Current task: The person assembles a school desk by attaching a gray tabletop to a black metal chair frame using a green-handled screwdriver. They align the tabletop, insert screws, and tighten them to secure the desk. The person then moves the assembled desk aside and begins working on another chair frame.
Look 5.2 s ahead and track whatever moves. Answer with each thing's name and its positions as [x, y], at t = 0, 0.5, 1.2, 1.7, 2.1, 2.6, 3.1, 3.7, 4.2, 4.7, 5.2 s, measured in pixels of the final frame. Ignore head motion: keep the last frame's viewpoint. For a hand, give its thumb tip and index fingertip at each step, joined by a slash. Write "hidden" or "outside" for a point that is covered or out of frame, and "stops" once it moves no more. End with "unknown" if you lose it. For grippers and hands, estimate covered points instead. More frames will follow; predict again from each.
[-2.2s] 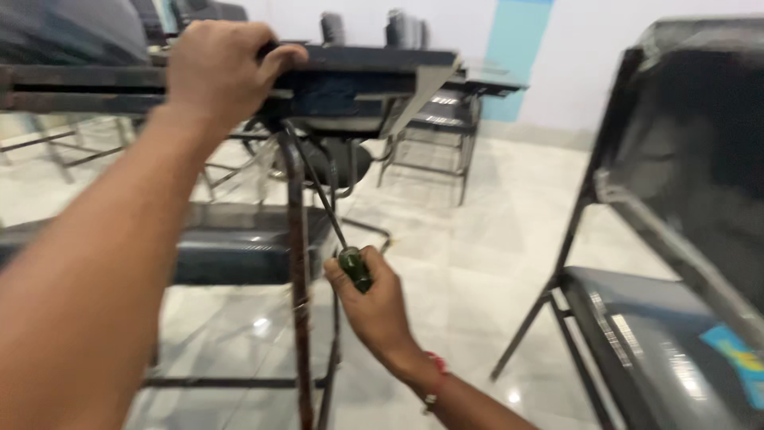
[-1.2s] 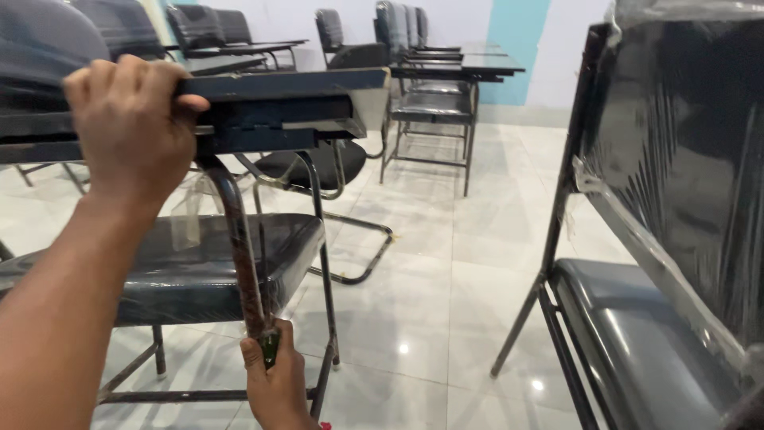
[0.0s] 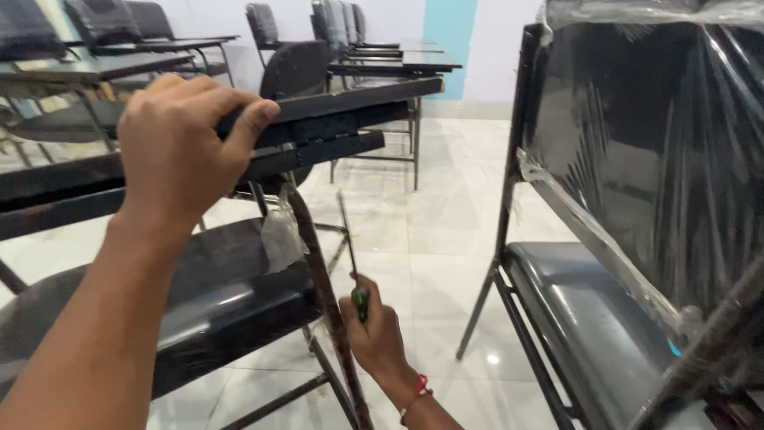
green-handled screwdriver: [357, 284] [357, 237] [370, 232] [361, 212] [365, 172] [350, 172] [355, 177] [357, 198] [350, 148] [358, 163] [386, 171]
black metal-framed desk chair: [197, 299] [166, 302] stops
dark gray tabletop: [277, 110] [268, 92] [253, 74] [256, 67] [263, 62] [268, 67] [268, 73] [282, 82] [299, 82] [299, 82] [292, 94]
left hand: [272, 110]/[248, 110] [255, 88]/[253, 91] [256, 129]/[256, 135] [287, 145]/[274, 135] [275, 124]/[265, 128] [278, 135]/[270, 129] [281, 139]/[273, 140] [280, 144]/[281, 130] [290, 154]/[296, 138] [294, 151]/[295, 140] [334, 146]/[312, 147]
right hand: [341, 296]/[353, 276] [367, 257]/[368, 259] [386, 244]/[388, 255] [372, 224]/[384, 217] [388, 176]/[422, 169] [377, 174]/[399, 183] [400, 190]/[405, 196] [383, 209]/[350, 212] [399, 200]/[407, 185] [367, 174]/[378, 188] [397, 173]/[383, 186]

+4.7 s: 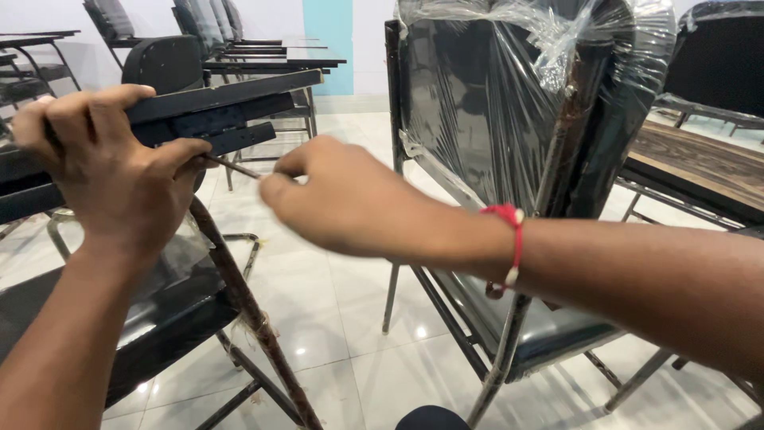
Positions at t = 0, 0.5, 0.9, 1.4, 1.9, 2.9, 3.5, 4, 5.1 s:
green-handled screwdriver: [254, 176] [282, 179] [282, 185] [284, 179] [283, 147] [290, 134] [283, 151] [319, 157] [298, 175]
dark gray tabletop: [173, 104] [172, 119] [172, 119] [172, 119] [196, 102] [196, 102] [190, 105] [186, 109] [184, 103]
left hand: [180, 173]/[179, 162] [226, 163]/[202, 167] [212, 144]/[235, 183] [253, 169]/[218, 139] [255, 164]/[229, 104] [246, 152]/[219, 150] [228, 147]/[211, 152] [171, 162]/[200, 127] [185, 156]/[199, 138]
right hand: [264, 184]/[277, 195] [292, 179]/[282, 193] [296, 173]/[301, 185] [289, 171]/[284, 190] [301, 152]/[296, 151] [301, 123]/[303, 125] [303, 122]/[303, 151] [332, 159]/[330, 144] [312, 185]/[304, 162]

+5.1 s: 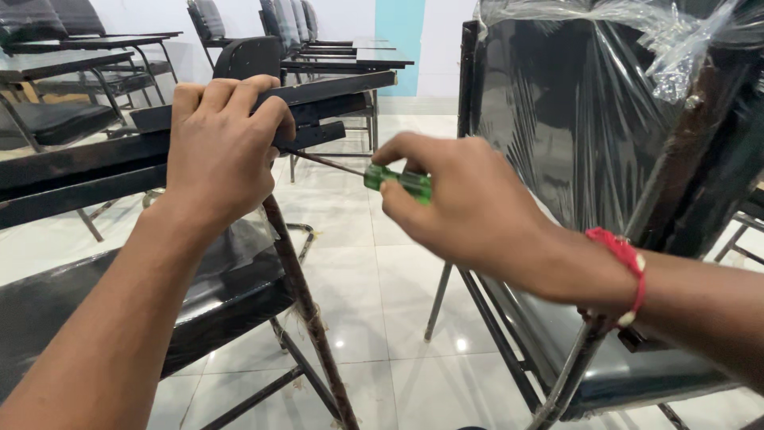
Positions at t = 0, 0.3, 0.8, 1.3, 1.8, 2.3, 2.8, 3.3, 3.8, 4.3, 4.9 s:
green-handled screwdriver: [372, 177] [359, 156] [358, 162] [356, 181] [357, 175] [364, 167] [349, 176] [362, 176] [373, 168] [386, 161] [387, 147]
left hand: [264, 150]/[278, 134] [289, 156]/[298, 141] [268, 147]/[289, 137] [287, 152]/[285, 140] [296, 159]/[289, 141] [298, 158]/[282, 143] [275, 147]/[285, 140] [250, 130]/[270, 124] [229, 121]/[245, 72] [261, 121]/[251, 92] [281, 136]/[266, 98]
right hand: [387, 188]/[379, 164] [380, 164]/[362, 142] [381, 156]/[373, 163] [377, 180]/[366, 167] [395, 209]/[356, 166] [384, 179]/[369, 151] [360, 200]/[344, 162] [381, 193]/[367, 166] [395, 196]/[383, 155] [405, 171]/[389, 159] [411, 157]/[395, 147]

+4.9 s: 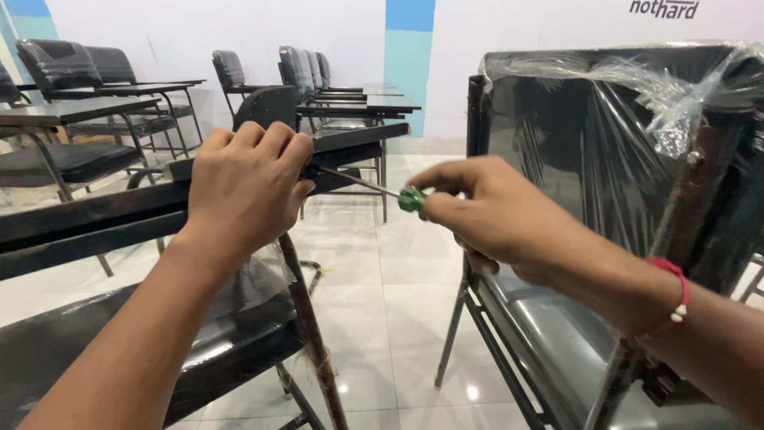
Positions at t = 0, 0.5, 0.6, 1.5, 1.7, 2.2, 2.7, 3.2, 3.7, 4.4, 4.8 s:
green-handled screwdriver: [408, 198] [360, 180] [343, 182] [355, 191] [369, 187] [363, 193] [404, 201] [407, 201] [407, 207] [401, 195] [388, 194]
dark gray tabletop: [292, 147] [278, 137] [276, 140] [274, 145] [275, 144] [273, 153] [272, 151] [275, 150] [272, 146] [262, 154] [260, 150]
left hand: [308, 186]/[297, 152] [307, 167]/[305, 152] [298, 155]/[305, 155] [291, 148]/[294, 159] [296, 148]/[299, 157] [294, 152]/[295, 160] [277, 141]/[282, 150] [269, 155]/[289, 147] [305, 170]/[291, 146] [313, 185]/[330, 171] [312, 176]/[324, 176]
right hand: [431, 209]/[415, 198] [393, 223]/[386, 195] [381, 223]/[381, 200] [367, 183]/[377, 220] [373, 198]/[378, 174] [388, 214]/[390, 180] [432, 220]/[435, 197] [430, 224]/[431, 199] [429, 231]/[425, 201] [428, 212]/[426, 192] [403, 183]/[405, 198]

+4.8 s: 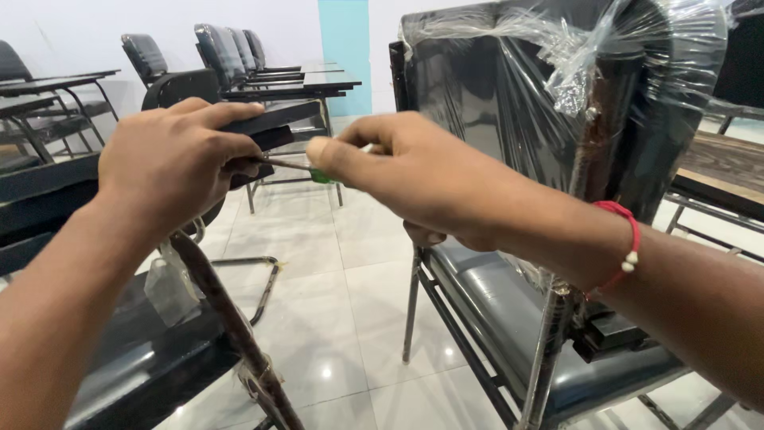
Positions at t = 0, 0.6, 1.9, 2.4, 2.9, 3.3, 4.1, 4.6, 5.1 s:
green-handled screwdriver: [316, 172] [309, 175] [271, 164] [293, 170] [275, 173] [285, 181] [287, 178] [293, 179] [300, 175]
left hand: [239, 161]/[253, 160] [249, 166]/[249, 159] [250, 163]/[253, 156] [243, 162]/[253, 154] [245, 162]/[251, 154] [245, 167]/[245, 150] [252, 170]/[250, 154] [236, 167]/[249, 154] [179, 163]/[229, 132]
right hand: [328, 158]/[337, 175] [326, 191]/[318, 155] [308, 186]/[305, 170] [313, 174]/[336, 159] [299, 172]/[306, 138] [308, 206]/[305, 144] [313, 179]/[321, 133] [305, 174]/[321, 132] [323, 187]/[347, 177]

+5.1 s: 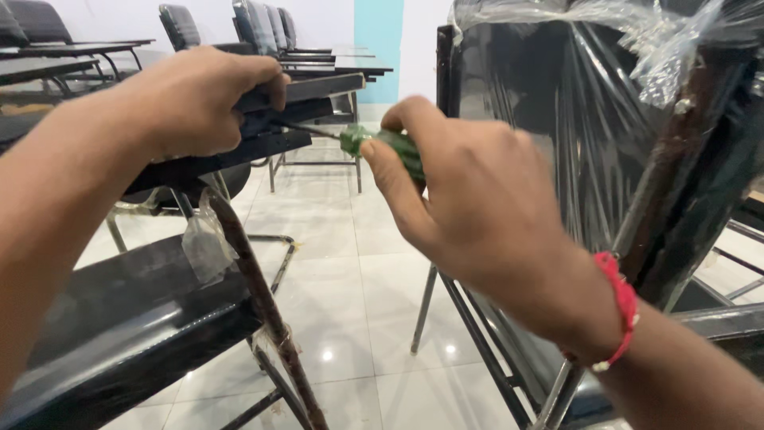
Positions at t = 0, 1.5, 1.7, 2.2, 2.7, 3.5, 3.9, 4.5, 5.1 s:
green-handled screwdriver: [350, 140] [367, 169] [370, 172] [383, 173] [379, 190] [378, 207] [373, 167] [353, 158] [359, 150]
dark gray tabletop: [212, 102] [234, 90] [237, 96] [239, 96] [244, 97] [257, 107] [253, 104] [238, 92] [238, 89]
left hand: [225, 124]/[274, 97] [249, 145]/[275, 137] [251, 151]/[287, 146] [257, 155]/[283, 143] [265, 162]/[273, 147] [281, 173]/[282, 146] [294, 157]/[301, 141] [296, 164]/[288, 132] [291, 156]/[284, 136]
right hand: [374, 153]/[397, 147] [385, 182]/[403, 165] [392, 168]/[410, 164] [421, 179]/[450, 153] [389, 210]/[412, 183] [387, 235]/[374, 203] [414, 160]/[403, 155] [373, 160]/[382, 159] [396, 151]/[403, 154]

